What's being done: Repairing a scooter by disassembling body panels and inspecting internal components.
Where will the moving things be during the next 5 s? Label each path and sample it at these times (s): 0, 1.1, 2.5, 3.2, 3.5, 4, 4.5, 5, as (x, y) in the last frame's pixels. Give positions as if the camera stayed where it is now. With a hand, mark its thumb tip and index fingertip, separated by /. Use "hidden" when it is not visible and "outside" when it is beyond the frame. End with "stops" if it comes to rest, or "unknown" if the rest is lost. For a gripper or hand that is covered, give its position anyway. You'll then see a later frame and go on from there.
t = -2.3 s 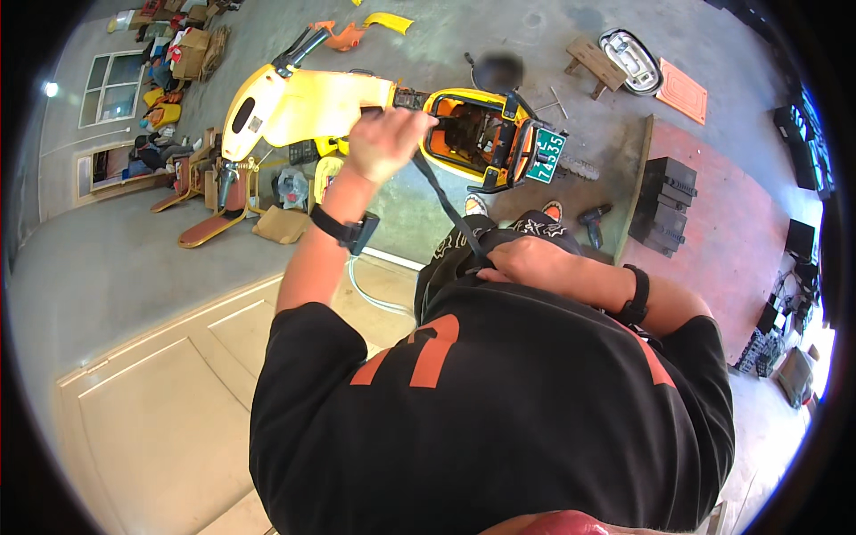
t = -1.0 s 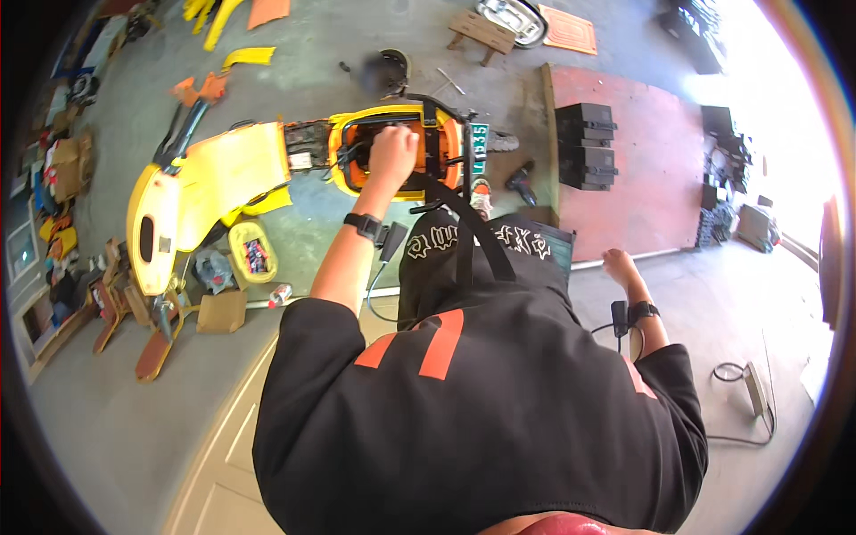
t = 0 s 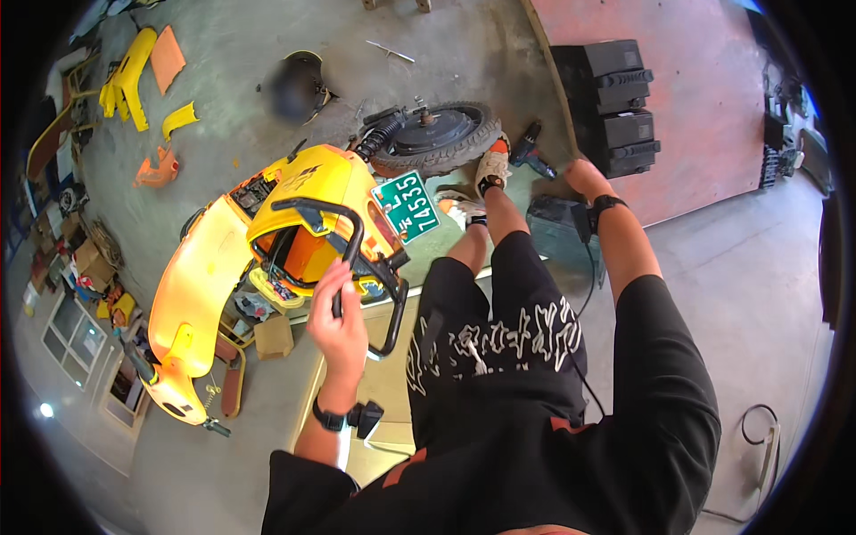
cordless drill: (530, 148) (530, 148) hidden (662, 27) outside outside outside outside
left hand: (346, 288)/(347, 278) (310, 346)/(303, 336) (355, 234)/(353, 230) (351, 251)/(353, 252) (344, 241)/(354, 243) (334, 252)/(349, 250) (355, 270)/(367, 272) (357, 273)/(371, 280)
right hand: (563, 168)/(563, 171) (528, 177)/(536, 165) unknown

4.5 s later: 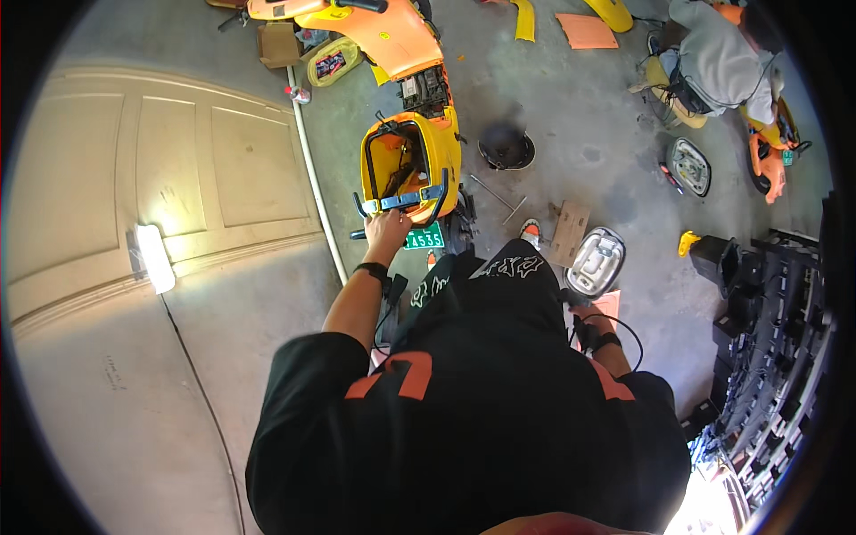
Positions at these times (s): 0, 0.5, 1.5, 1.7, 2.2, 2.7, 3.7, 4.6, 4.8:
cordless drill: (576, 298) (608, 270) (609, 266) (611, 265) (607, 272) (608, 257) hidden (627, 94) (597, 115)
left hand: (406, 215)/(399, 218) (405, 217)/(394, 219) (407, 224)/(389, 208) (407, 223)/(389, 206) (410, 227)/(395, 215) (408, 227)/(399, 217) (392, 200)/(396, 215) (513, 159)/(515, 167) (510, 169)/(499, 177)
right hand: (573, 310)/(576, 314) (605, 279)/(609, 283) (605, 275)/(609, 276) (609, 274)/(613, 275) (602, 278)/(607, 282) (604, 267)/(608, 275) (643, 250)/(658, 261) (615, 77)/(618, 87) (590, 98)/(588, 106)

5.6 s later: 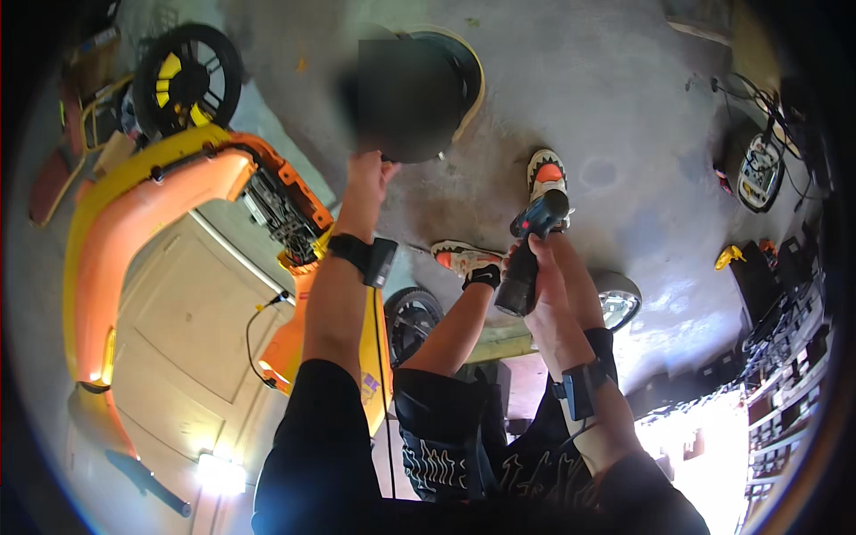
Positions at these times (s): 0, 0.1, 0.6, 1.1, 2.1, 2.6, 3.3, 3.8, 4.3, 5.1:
cordless drill: (530, 243) (528, 243) (553, 218) (551, 246) (536, 268) (563, 265) (582, 226) (394, 123) (435, 121) (447, 174)
black helmet with yellow shell: (415, 94) (388, 36) (518, 13) (557, 23) stops
small wooden stool: (562, 314) (562, 314) (562, 314) (562, 314) (542, 305) (552, 323) (499, 272) hidden hidden (439, 186)
left hand: (383, 141)/(384, 141) (366, 90)/(369, 90) (488, 46)/(496, 49) (489, 93)/(493, 100) (559, 302)/(558, 292) (564, 349)/(564, 328) (503, 289)/(505, 268) unknown
right hand: (533, 239)/(519, 243) (531, 237)/(515, 243) (561, 211)/(534, 216) (565, 236)/(543, 237) (551, 257)/(529, 258) (561, 253)/(556, 260) (584, 208)/(571, 219) (394, 105)/(382, 142) (430, 110)/(413, 132) (452, 144)/(449, 164)

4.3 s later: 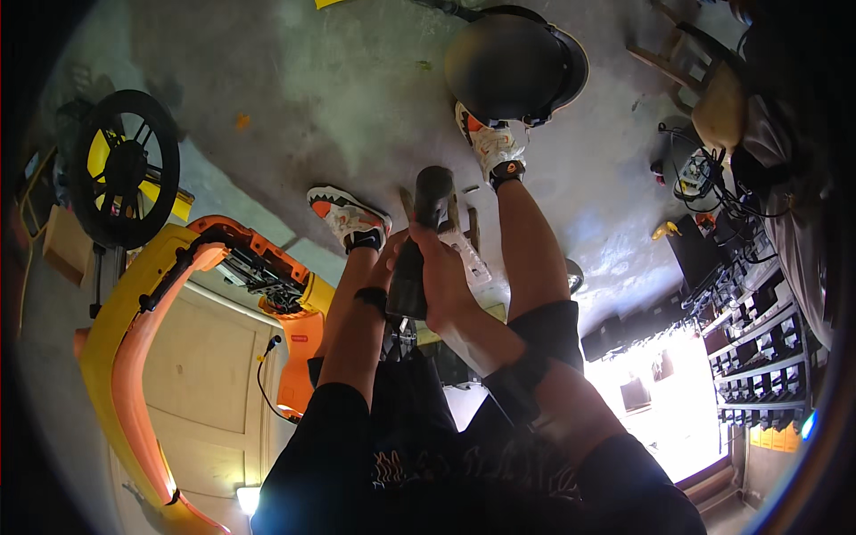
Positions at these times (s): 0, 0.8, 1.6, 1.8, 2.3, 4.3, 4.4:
cordless drill: (420, 235) (441, 294) (283, 118) (288, 144) (271, 194) hidden hidden
right hand: (414, 227)/(401, 245) (445, 277)/(438, 279) (269, 96)/(276, 113) (264, 129)/(277, 133) (250, 196)/(260, 185) outside outside

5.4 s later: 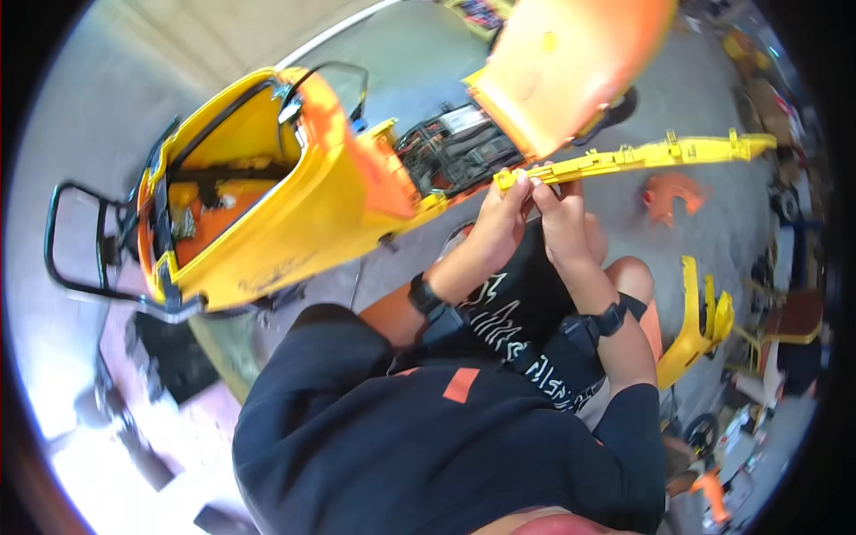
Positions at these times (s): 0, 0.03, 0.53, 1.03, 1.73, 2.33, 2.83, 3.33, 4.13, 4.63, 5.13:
narrow yellow side trim panel: (635, 156) (619, 161) (532, 172) (505, 182) (498, 174) (486, 180) stops
left hand: (516, 175)/(533, 169) (507, 173)/(525, 169) (466, 188)/(468, 194) (446, 200)/(443, 207) (438, 194)/(438, 200) (443, 199)/(442, 202) (436, 190)/(437, 197) (433, 191)/(439, 199) (433, 201)/(437, 205) (432, 200)/(439, 204) (438, 191)/(445, 198)
right hand: (534, 182)/(544, 163) (524, 185)/(535, 166) (499, 173)/(500, 179) (499, 172)/(492, 187) (495, 164)/(497, 172) (501, 162)/(502, 172) (489, 170)/(485, 179) (472, 178)/(472, 187) (467, 183)/(473, 187) (468, 177)/(469, 184) (477, 170)/(478, 180)

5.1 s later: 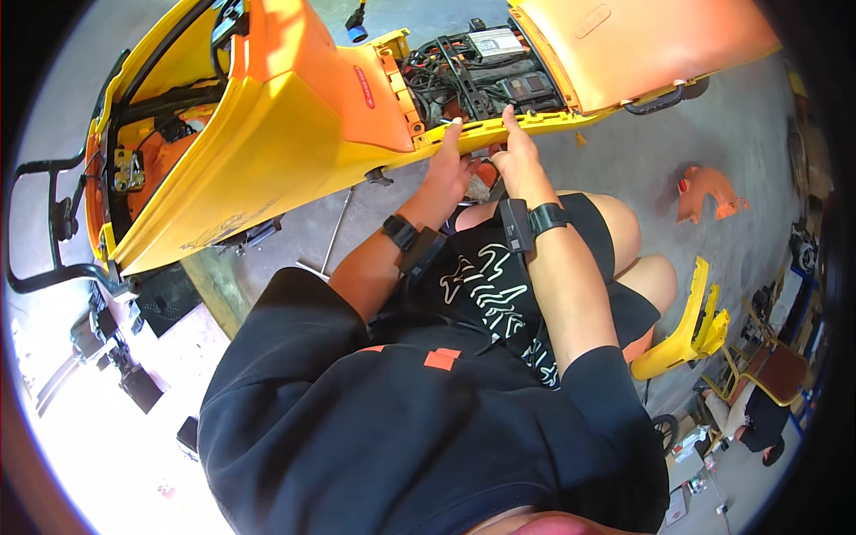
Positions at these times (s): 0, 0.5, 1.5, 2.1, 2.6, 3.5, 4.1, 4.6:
left hand: (456, 122)/(464, 129) (458, 124)/(465, 127) (451, 169)/(438, 133) (453, 161)/(445, 123) (451, 163)/(442, 127) (450, 164)/(443, 126) (451, 160)/(444, 126) (454, 154)/(446, 127)
right hand: (510, 106)/(508, 117) (504, 104)/(503, 113) (496, 108)/(515, 127) (508, 107)/(522, 133) (506, 108)/(524, 133) (492, 107)/(508, 128) (483, 112)/(497, 133) (491, 110)/(503, 136)

